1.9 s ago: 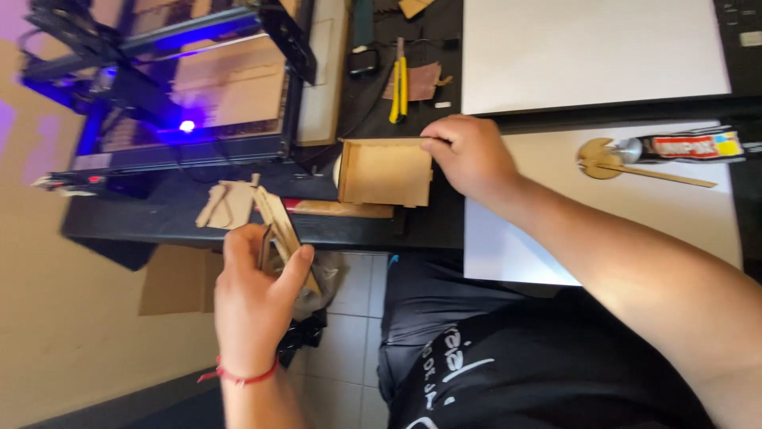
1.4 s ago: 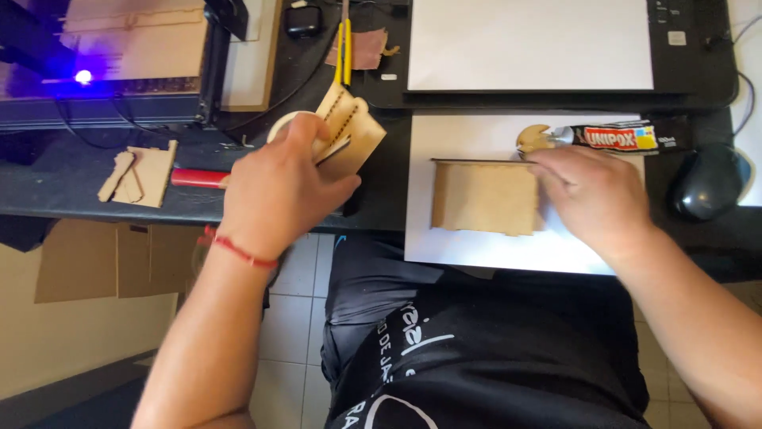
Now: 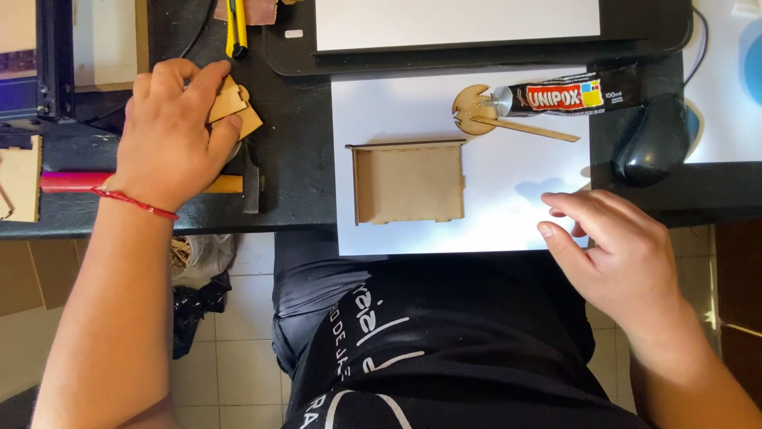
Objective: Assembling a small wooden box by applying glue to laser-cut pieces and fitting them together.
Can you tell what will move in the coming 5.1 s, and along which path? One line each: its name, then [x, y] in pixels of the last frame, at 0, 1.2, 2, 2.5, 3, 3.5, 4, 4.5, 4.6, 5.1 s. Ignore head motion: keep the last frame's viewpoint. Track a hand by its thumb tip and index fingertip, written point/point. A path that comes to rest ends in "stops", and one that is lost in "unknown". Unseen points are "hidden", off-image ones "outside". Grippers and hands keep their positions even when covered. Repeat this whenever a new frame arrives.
stack of flat laser-cut wooden panels: [231, 107] [191, 123] stops
thin wooden glue applicator stick: [526, 129] [515, 127] [508, 132] [516, 131] [516, 134] [533, 135] [519, 125] stops
left hand: [231, 118]/[223, 65] [369, 196]/[365, 142] [466, 147]/[482, 92] [474, 138]/[492, 98] [477, 138]/[497, 99] [467, 128]/[492, 85] [465, 129]/[497, 62] [464, 130]/[496, 60] [464, 131]/[496, 58] [465, 131]/[498, 37]
right hand: [543, 223]/[547, 201] [535, 147]/[534, 127] [529, 135]/[529, 133] [536, 135]/[538, 140] [539, 141]/[541, 147] [573, 148]/[569, 162] [541, 138]/[538, 135] [537, 142]/[531, 132] [534, 142]/[528, 134] [536, 140]/[530, 139]

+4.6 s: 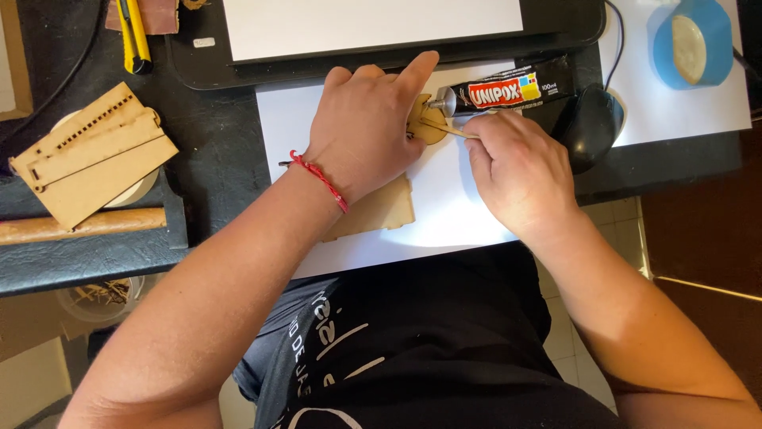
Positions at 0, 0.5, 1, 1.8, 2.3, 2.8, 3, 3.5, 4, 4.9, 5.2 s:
narrow wooden side panel with ring tab: [98, 153] [98, 153] [98, 153] [98, 153] [98, 153] [98, 153] [98, 153] [98, 153] [94, 149] [380, 182] [354, 179]
thin wooden glue applicator stick: [457, 131] [462, 131] [498, 105] hidden hidden [540, 152] [536, 152] [542, 140] [526, 166] [469, 194] [466, 178]
left hand: [408, 136]/[431, 59] [409, 135]/[430, 38] [410, 138]/[427, 34] outside outside unknown
right hand: [477, 142]/[471, 133] [479, 141]/[473, 139] [524, 119]/[508, 141] unknown

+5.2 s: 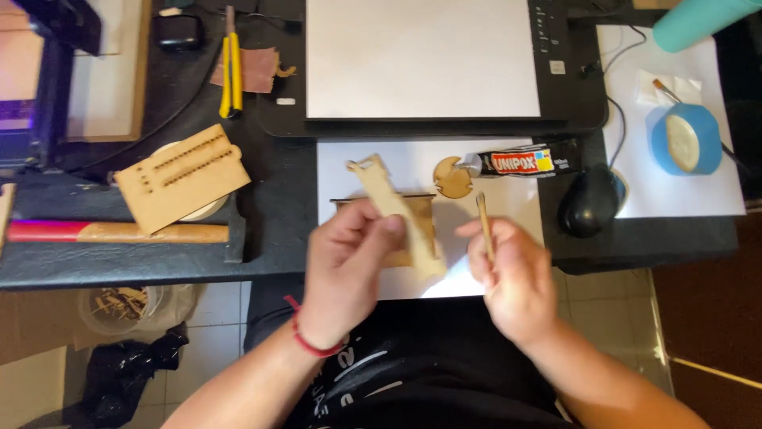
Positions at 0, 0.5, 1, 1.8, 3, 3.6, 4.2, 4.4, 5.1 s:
narrow wooden side panel with ring tab: [396, 217] [433, 254] [468, 227] [459, 213] [445, 161] [459, 210] [465, 223] [465, 224] [472, 231]
thin wooden glue applicator stick: [486, 228] [487, 195] [479, 188] [472, 185] [536, 183] [524, 192] [540, 184] [537, 201] [539, 211]
left hand: [395, 220]/[403, 219] [417, 283]/[420, 253] [446, 255]/[451, 237] [440, 242]/[442, 219] [432, 173]/[429, 184] [449, 223]/[452, 221] [453, 231]/[449, 246] [453, 231]/[447, 246] [458, 239]/[462, 247]
right hand: [482, 243]/[464, 235] [503, 206]/[499, 200] [491, 199]/[489, 188] [495, 192]/[482, 196] [557, 194]/[533, 212] [553, 208]/[536, 209] [577, 202]/[569, 204] [577, 211]/[571, 206] [584, 203]/[589, 218]

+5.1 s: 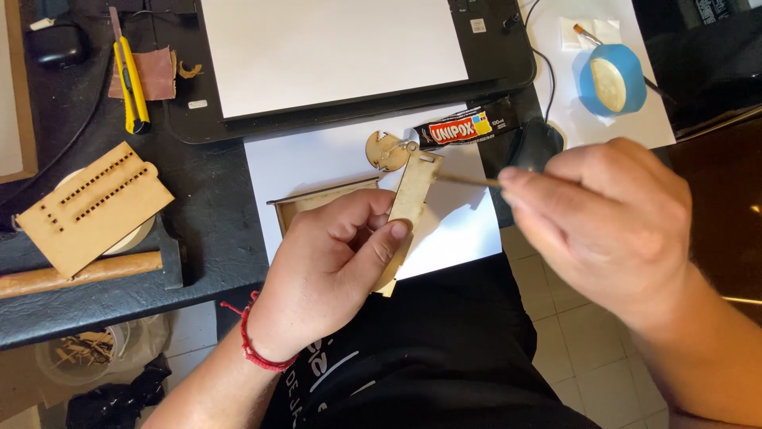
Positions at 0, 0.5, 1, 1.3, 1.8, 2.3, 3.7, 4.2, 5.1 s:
narrow wooden side panel with ring tab: [406, 214] [388, 185] [362, 131] [366, 134] [366, 132] [367, 130] [390, 162] [398, 161] [414, 171]
thin wooden glue applicator stick: [474, 181] [490, 171] [428, 169] [411, 162] [413, 156] [439, 112] [447, 155] [446, 189] [461, 193]
left hand: [396, 225]/[404, 232] [374, 209]/[383, 220] [344, 136]/[354, 147] [349, 138]/[357, 153] [346, 137]/[357, 150] [347, 136]/[355, 148] [373, 165]/[397, 165] [381, 166]/[394, 178] [395, 178]/[403, 201]
right hand: [516, 165]/[521, 180] [522, 166]/[523, 174] [443, 173]/[443, 172] [427, 169]/[428, 168] [430, 166]/[420, 163] [468, 126]/[453, 126] [477, 156]/[472, 149] [474, 178]/[486, 182] [493, 186]/[489, 186]

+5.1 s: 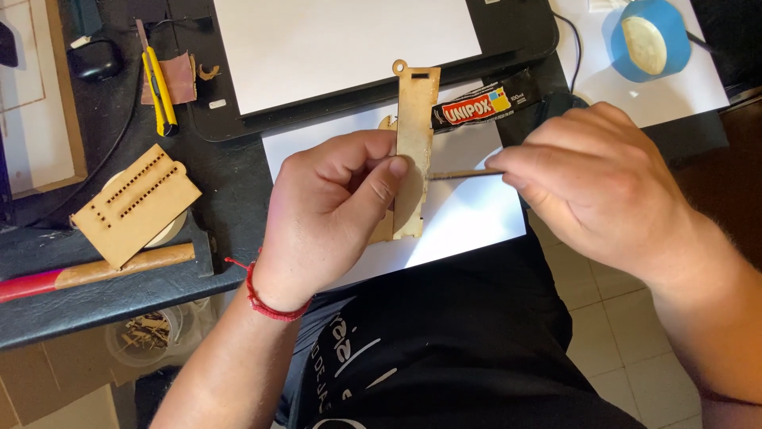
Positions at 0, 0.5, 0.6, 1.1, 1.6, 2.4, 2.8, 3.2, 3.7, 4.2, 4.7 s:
narrow wooden side panel with ring tab: [414, 153] [424, 154] [424, 153] [429, 156] [437, 170] [456, 180] [459, 182] [459, 191] [458, 231] [460, 292] [461, 319]
thin wooden glue applicator stick: [470, 173] [476, 168] [475, 177] [478, 195] [474, 218] [503, 181] [495, 196] [502, 193] [507, 218] [523, 259] [527, 295]
left hand: [395, 160]/[406, 184] [403, 164]/[418, 177] [404, 162]/[418, 175] [415, 161]/[423, 182] [425, 171]/[443, 175] [444, 184]/[432, 230] [447, 185]/[435, 233] [446, 192]/[454, 218] [442, 234]/[459, 242] [440, 291]/[448, 312] [448, 317]/[464, 324]
right hand: [504, 164]/[499, 164] [512, 154]/[514, 162] [509, 164]/[509, 170] [506, 179]/[510, 181] [498, 211]/[495, 204] [540, 175]/[543, 172] [535, 185]/[537, 186] [545, 188]/[543, 182] [542, 213]/[541, 203] [561, 256]/[557, 249] [571, 291]/[571, 305]

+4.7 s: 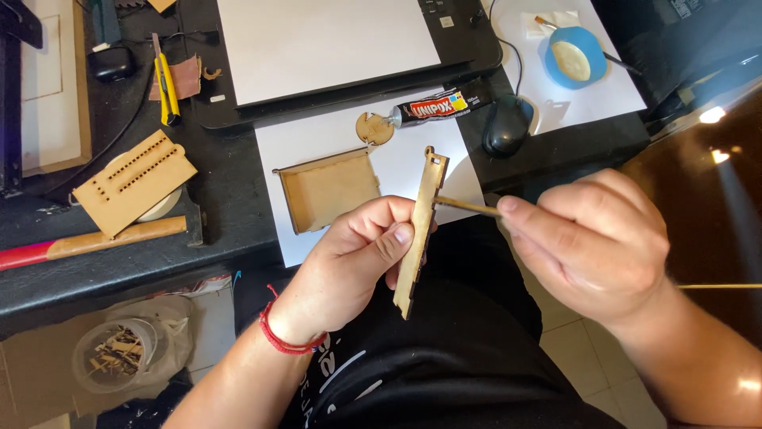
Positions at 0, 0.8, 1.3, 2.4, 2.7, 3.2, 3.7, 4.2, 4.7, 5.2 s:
narrow wooden side panel with ring tab: [421, 232] [428, 240] [426, 229] [422, 213] [415, 203] stops
thin wooden glue applicator stick: [473, 207] [475, 227] [489, 242] [459, 268] [460, 274] [463, 268] [461, 261] [457, 269] [458, 266] [460, 260]
left hand: [410, 227]/[425, 240] [419, 235]/[436, 241] [417, 231]/[416, 250] [410, 218]/[415, 228] [405, 212]/[411, 223] [404, 207]/[410, 209] [409, 212]/[413, 212] [410, 204]/[410, 208] [408, 203]/[413, 208] [412, 204]/[416, 212]
right hand: [507, 203]/[505, 206] [508, 236]/[505, 233] [516, 243]/[507, 227] [482, 266]/[473, 255] [484, 268]/[485, 261] [486, 261]/[493, 263] [497, 263]/[532, 277] [497, 264]/[533, 286] [487, 262]/[491, 260] [488, 253]/[491, 253]

